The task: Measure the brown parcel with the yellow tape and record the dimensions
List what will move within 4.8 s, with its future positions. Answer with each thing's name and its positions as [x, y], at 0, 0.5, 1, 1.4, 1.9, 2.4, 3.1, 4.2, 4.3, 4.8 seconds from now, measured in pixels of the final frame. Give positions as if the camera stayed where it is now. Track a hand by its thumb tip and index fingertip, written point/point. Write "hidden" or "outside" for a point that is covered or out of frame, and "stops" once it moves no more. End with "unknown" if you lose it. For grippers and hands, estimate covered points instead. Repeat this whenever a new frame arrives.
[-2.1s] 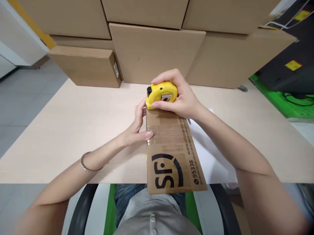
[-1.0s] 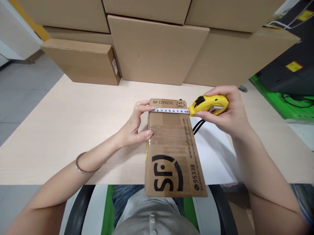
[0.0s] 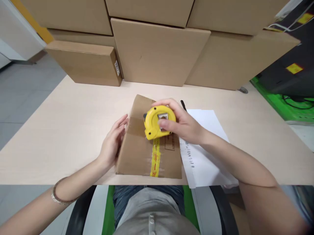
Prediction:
brown cardboard parcel with yellow tape strip: [159, 143] [152, 142] [154, 141] [155, 144] stops
yellow tape measure: [160, 122] [156, 140] stops
black pen: [184, 105] [186, 110] [187, 111] [207, 108] [208, 106] [206, 105] [207, 104] stops
right hand: [155, 123]/[153, 107] [170, 117]/[166, 113] [183, 116]/[194, 123] [183, 103]/[187, 108] [181, 110]/[190, 111] [180, 111]/[189, 112] [181, 112]/[190, 112] [182, 113]/[190, 113] [182, 113]/[190, 113] [184, 111]/[192, 112]

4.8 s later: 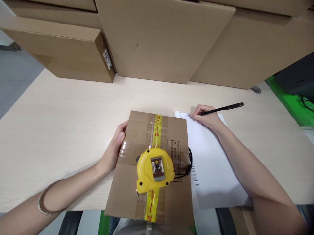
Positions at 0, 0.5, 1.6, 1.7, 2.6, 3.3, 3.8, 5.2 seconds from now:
black pen: [219, 110] [218, 109] [217, 109] [217, 109] [220, 106] [216, 110] [217, 110] [214, 99]
right hand: [188, 115]/[198, 117] [188, 116]/[198, 117] [186, 116]/[197, 118] [186, 116]/[197, 118] [189, 116]/[199, 116] [185, 118]/[195, 120] [185, 117]/[196, 119] [192, 111]/[205, 119]

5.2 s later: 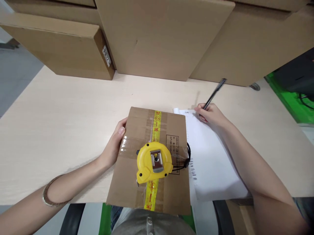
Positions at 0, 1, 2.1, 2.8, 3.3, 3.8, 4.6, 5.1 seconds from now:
brown cardboard parcel with yellow tape strip: [153, 157] [151, 164] [164, 157] [159, 164] [156, 160] [160, 154] stops
yellow tape measure: [154, 162] [156, 161] [252, 170] [143, 143] [168, 144] [227, 137] [205, 135] [224, 108]
black pen: [213, 95] [203, 124] stops
left hand: [125, 125]/[134, 122] [120, 211]/[103, 169] [105, 153]/[118, 110] [115, 162]/[128, 123] [124, 144]/[132, 128] [125, 143]/[130, 127] [122, 157]/[130, 127] [123, 152]/[129, 116]
right hand: [191, 107]/[203, 115] [158, 189]/[146, 153] [253, 175]/[232, 156] [133, 170]/[122, 150] [160, 158]/[148, 150] [218, 149]/[221, 136] [198, 151]/[189, 121] [205, 120]/[215, 106]

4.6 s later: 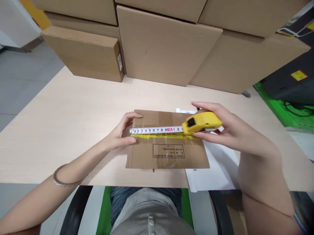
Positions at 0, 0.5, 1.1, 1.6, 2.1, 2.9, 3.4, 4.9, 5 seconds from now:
brown cardboard parcel with yellow tape strip: [167, 139] [167, 139] [169, 135] [178, 134] [175, 140] [176, 133] [176, 133] [170, 133] [171, 135]
yellow tape measure: [202, 123] [216, 100] [243, 126] [229, 116] [153, 117] [244, 127] [249, 127] [212, 90] [204, 92]
left hand: [134, 141]/[140, 118] [134, 137]/[138, 110] [132, 135]/[132, 99] [114, 152]/[138, 110] [127, 115]/[139, 110] [136, 124]/[138, 112] [133, 126]/[137, 112] [159, 184]/[168, 145] [165, 181]/[168, 146]
right hand: [197, 134]/[190, 109] [201, 108]/[209, 98] [246, 122]/[239, 138] [209, 129]/[223, 96] [151, 123]/[133, 112] [236, 134]/[238, 120] [237, 135]/[240, 114] [220, 86]/[216, 87] [207, 88]/[206, 88]

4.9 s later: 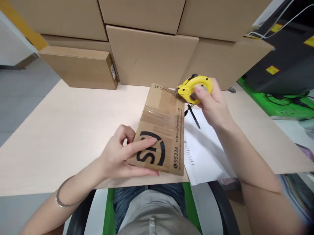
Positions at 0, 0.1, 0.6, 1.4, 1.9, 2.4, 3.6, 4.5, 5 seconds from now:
brown cardboard parcel with yellow tape strip: [161, 129] [163, 131] [162, 135] [161, 136] [161, 137] [147, 137] [153, 144] stops
yellow tape measure: [195, 89] [188, 91] [169, 86] [196, 101] [196, 100] [179, 84] [147, 130] stops
black pen: [195, 118] [195, 118] [195, 118] [195, 118] [195, 118] [195, 118] [191, 118] [208, 121] [206, 122]
left hand: [156, 175]/[157, 138] [161, 172]/[159, 139] [136, 126]/[133, 97] [148, 114]/[154, 98] [147, 112]/[149, 93] [123, 120]/[124, 106] [134, 130]/[137, 116] [133, 130]/[135, 118] [133, 132]/[135, 119]
right hand: [196, 85]/[196, 86] [187, 88]/[189, 88] [162, 93]/[163, 81] [189, 108]/[192, 95] [187, 107]/[190, 94] [171, 84]/[173, 64] [190, 123]/[198, 130] [184, 113]/[188, 115] [184, 115]/[187, 115]

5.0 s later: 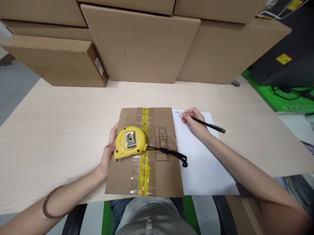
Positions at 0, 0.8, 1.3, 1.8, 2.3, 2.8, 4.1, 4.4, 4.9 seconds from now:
black pen: [206, 124] [200, 108] [197, 106] stops
left hand: [120, 141]/[125, 124] [122, 141]/[136, 125] stops
right hand: [181, 115]/[185, 115] [174, 112]/[184, 114] [172, 113]/[181, 115] [172, 112]/[182, 114] [173, 112]/[183, 114] [174, 113]/[184, 115] [173, 115]/[182, 116] stops

